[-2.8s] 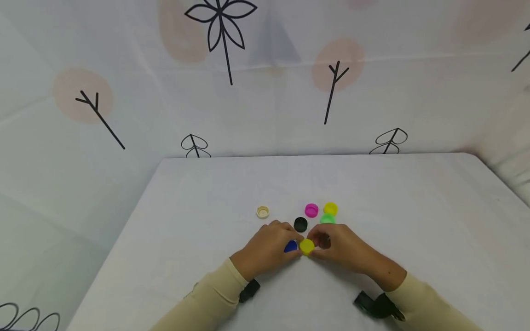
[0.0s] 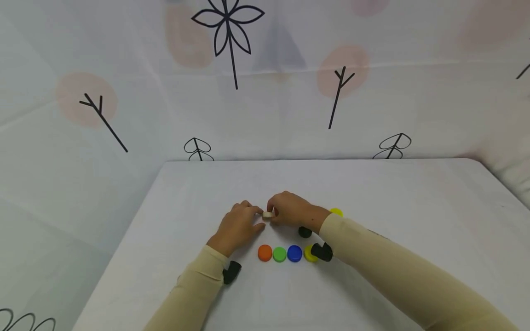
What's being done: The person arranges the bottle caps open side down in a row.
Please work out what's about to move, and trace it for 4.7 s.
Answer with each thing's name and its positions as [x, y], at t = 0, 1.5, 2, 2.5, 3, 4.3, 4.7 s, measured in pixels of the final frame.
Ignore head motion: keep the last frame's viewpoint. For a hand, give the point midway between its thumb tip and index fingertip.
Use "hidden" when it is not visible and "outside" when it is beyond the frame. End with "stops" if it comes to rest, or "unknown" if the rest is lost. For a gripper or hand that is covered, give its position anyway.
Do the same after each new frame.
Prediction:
cream bottle cap: [268, 215] [267, 216] [270, 204] [287, 206] [305, 219] [323, 235] [327, 237]
left hand: [271, 221] [271, 219] [276, 208] [292, 209] [311, 221] [327, 240] [331, 244]
right hand: [275, 220] [274, 217] [276, 208] [294, 211] [314, 220] [336, 235] [338, 242]

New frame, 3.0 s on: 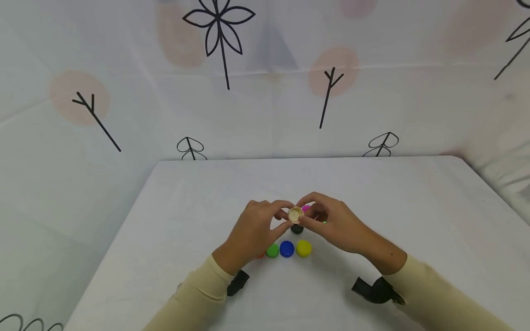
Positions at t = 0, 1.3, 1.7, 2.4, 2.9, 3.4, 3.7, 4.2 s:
cream bottle cap: [296, 215] [312, 231] [316, 233] [320, 235] [321, 238] [320, 242] stops
left hand: [301, 218] [317, 236] [320, 239] [326, 239] [327, 241] [327, 244] stops
right hand: [304, 217] [325, 231] [327, 237] [331, 238] [332, 241] [330, 244] stops

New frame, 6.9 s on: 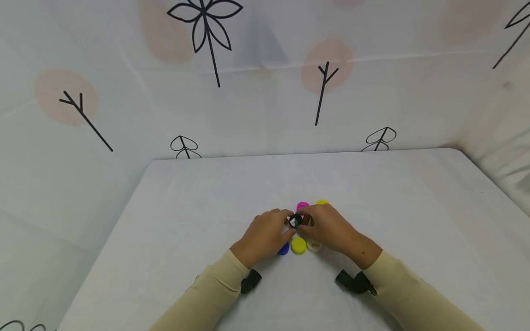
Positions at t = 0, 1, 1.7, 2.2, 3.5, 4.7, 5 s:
black bottle cap: [295, 221] [297, 205] [297, 202] [298, 201] [320, 200] [328, 233] [330, 235]
left hand: [302, 225] [301, 205] [305, 204] [304, 206] [325, 204] [334, 234] [336, 238]
right hand: [305, 226] [306, 209] [308, 201] [309, 200] [330, 205] [339, 238] [339, 239]

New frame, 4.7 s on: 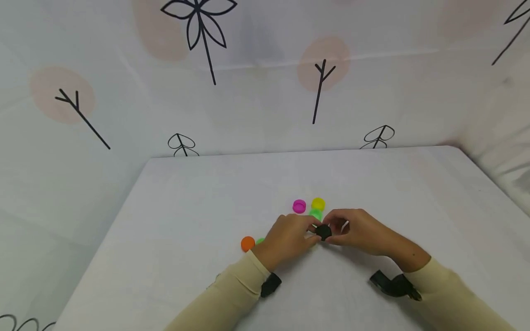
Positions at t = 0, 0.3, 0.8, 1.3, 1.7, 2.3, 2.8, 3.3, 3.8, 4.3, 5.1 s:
left hand: [329, 233] [330, 236] [332, 240] [332, 242] [333, 241] [324, 223] [322, 224] [322, 228] [323, 228] [325, 223] [327, 209]
right hand: [333, 237] [334, 238] [336, 240] [335, 241] [335, 241] [334, 224] [331, 221] [328, 220] [328, 219] [330, 215] [332, 206]

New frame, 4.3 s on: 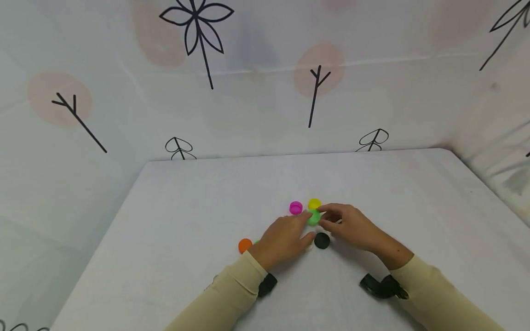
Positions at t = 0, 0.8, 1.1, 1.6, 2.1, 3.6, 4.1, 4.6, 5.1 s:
light green bottle cap: [314, 217] [316, 210] [317, 211] [317, 209] [322, 204] [340, 235] [338, 239] stops
left hand: [321, 225] [323, 211] [324, 209] [327, 210] [327, 209] [344, 238] [343, 243] [339, 237] [310, 206]
right hand: [326, 218] [328, 208] [327, 207] [327, 208] [330, 206] [349, 241] [348, 244] [348, 243] [334, 212]

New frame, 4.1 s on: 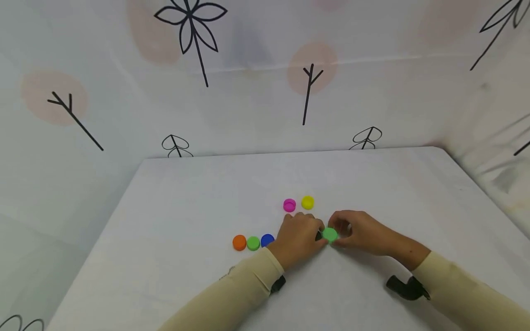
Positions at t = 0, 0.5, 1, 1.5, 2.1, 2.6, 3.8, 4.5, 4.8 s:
yellow bottle cap: [307, 202] [307, 202] [307, 202] [308, 202] [308, 202] [307, 202] [312, 186] [319, 192] [331, 200]
left hand: [334, 238] [330, 233] [303, 202] [311, 201] [311, 204] [311, 203] [318, 187] [325, 199] [336, 207]
right hand: [339, 239] [339, 238] [326, 208] [319, 204] [317, 205] [316, 205] [321, 183] [330, 195] [339, 205]

